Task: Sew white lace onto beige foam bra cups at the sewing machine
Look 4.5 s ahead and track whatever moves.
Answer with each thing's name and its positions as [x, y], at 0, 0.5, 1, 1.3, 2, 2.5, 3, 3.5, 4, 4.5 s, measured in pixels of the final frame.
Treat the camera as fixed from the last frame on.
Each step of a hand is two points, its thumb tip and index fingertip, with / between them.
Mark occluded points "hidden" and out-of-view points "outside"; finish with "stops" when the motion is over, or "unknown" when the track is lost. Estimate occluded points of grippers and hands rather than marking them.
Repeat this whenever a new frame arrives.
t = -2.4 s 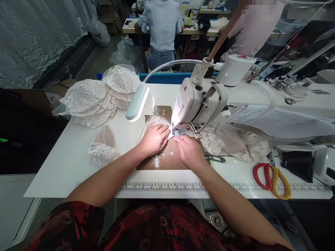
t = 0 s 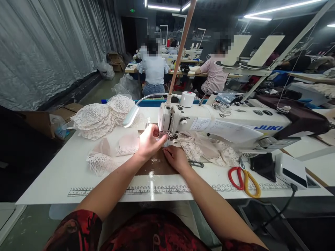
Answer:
dark metal thread snips: [196, 164] [196, 164] [196, 164] [196, 164] [196, 164] [196, 164] [196, 164] [196, 164] [196, 164] [190, 162]
left hand: [165, 135]/[159, 134] [159, 138]/[158, 137] [154, 142]/[152, 149] [147, 145]/[147, 150] [160, 157]/[156, 160] [166, 145]/[167, 143] [163, 145]/[166, 142] [156, 143]/[160, 138] [163, 162]/[167, 162] [158, 155]/[156, 161]
right hand: [165, 150]/[163, 152] [165, 151]/[163, 153] [165, 153]/[163, 156] [165, 153]/[161, 154] [168, 149]/[164, 147] [165, 151]/[166, 154] [163, 138]/[167, 141] [162, 140]/[166, 143] [167, 166]/[170, 172] [195, 165]/[190, 160]

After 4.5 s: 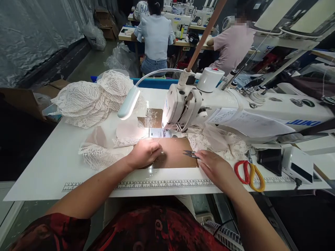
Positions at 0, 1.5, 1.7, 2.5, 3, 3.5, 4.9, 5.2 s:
dark metal thread snips: [195, 155] [171, 163] [175, 155] [184, 147] stops
left hand: [161, 150]/[159, 155] [164, 153]/[164, 156] [164, 153]/[162, 157] [162, 133]/[160, 139] stops
right hand: [202, 160]/[196, 153] [169, 159]/[163, 153] [173, 152]/[169, 145] [167, 135]/[164, 133] [167, 135]/[166, 136] stops

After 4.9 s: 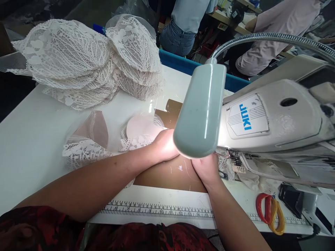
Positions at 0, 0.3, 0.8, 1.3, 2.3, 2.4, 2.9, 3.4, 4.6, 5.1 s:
beige bra cup with white lace: [141, 132] [141, 132] [141, 132] [141, 132] [141, 132] [141, 132] [141, 132] [153, 136] [185, 231] [170, 238]
left hand: [187, 141]/[182, 147] [187, 141]/[182, 147] [188, 142]/[183, 146] [188, 142]/[183, 147] [186, 145]/[187, 145] [186, 147]/[187, 146] [181, 162]/[181, 146] [154, 145]/[153, 148] [212, 222]/[195, 214] [187, 209]/[175, 197]
right hand: [191, 144]/[188, 145] [191, 144]/[187, 144] [191, 143]/[187, 141] [192, 144]/[188, 143] [215, 150]/[208, 141] [216, 151]/[208, 141] [217, 152]/[208, 147] [219, 180]/[211, 173] [202, 204]/[196, 203] [215, 199]/[204, 189]

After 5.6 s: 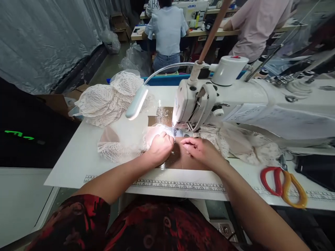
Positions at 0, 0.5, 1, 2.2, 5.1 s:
beige bra cup with white lace: [157, 138] [160, 145] [161, 138] [158, 133] hidden
beige bra cup with white lace: [111, 145] [111, 145] [111, 145] [111, 145] [169, 218]
left hand: [169, 141]/[168, 145] [173, 144]/[175, 144] [173, 139]/[176, 137] [167, 136]/[169, 128] [150, 211]/[158, 171]
right hand: [184, 145]/[179, 145] [182, 148]/[175, 148] [182, 144]/[175, 142] [183, 145]/[174, 139] [166, 208]/[168, 199]

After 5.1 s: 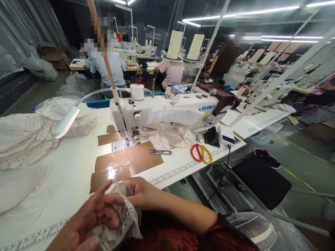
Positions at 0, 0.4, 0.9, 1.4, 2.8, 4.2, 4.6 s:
beige bra cup with white lace: [119, 216] [117, 201] [113, 197] [110, 185] [109, 194] [111, 149] [112, 146]
left hand: [98, 222]/[109, 180] [103, 209]/[111, 198] [110, 192]/[109, 192] [119, 208]/[122, 196] [113, 182]/[115, 187] [127, 154]/[127, 158] [126, 155]/[126, 162]
right hand: [116, 208]/[122, 203] [128, 186]/[132, 179] [124, 184]/[125, 183] [127, 173]/[132, 177] [116, 177]/[116, 176] [134, 150]/[129, 151] [134, 155]/[130, 157]

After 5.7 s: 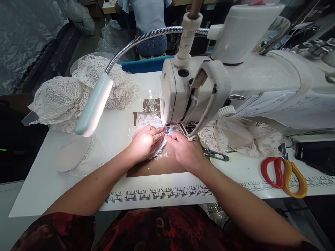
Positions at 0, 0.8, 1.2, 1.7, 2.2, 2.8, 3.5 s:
beige bra cup with white lace: [150, 136] [147, 132] [152, 173] [154, 172] [152, 167] [159, 164] [154, 157]
left hand: [164, 139]/[168, 135] [152, 141]/[160, 132] [153, 149]/[160, 141] [167, 154]/[152, 149] [149, 143]/[148, 141] [163, 152]/[167, 142] [156, 148]/[166, 138]
right hand: [179, 144]/[166, 137] [177, 144]/[166, 138] [173, 152]/[164, 152] [174, 154]/[167, 153] [175, 155]/[167, 153] [179, 150]/[170, 145] [178, 149]/[170, 146]

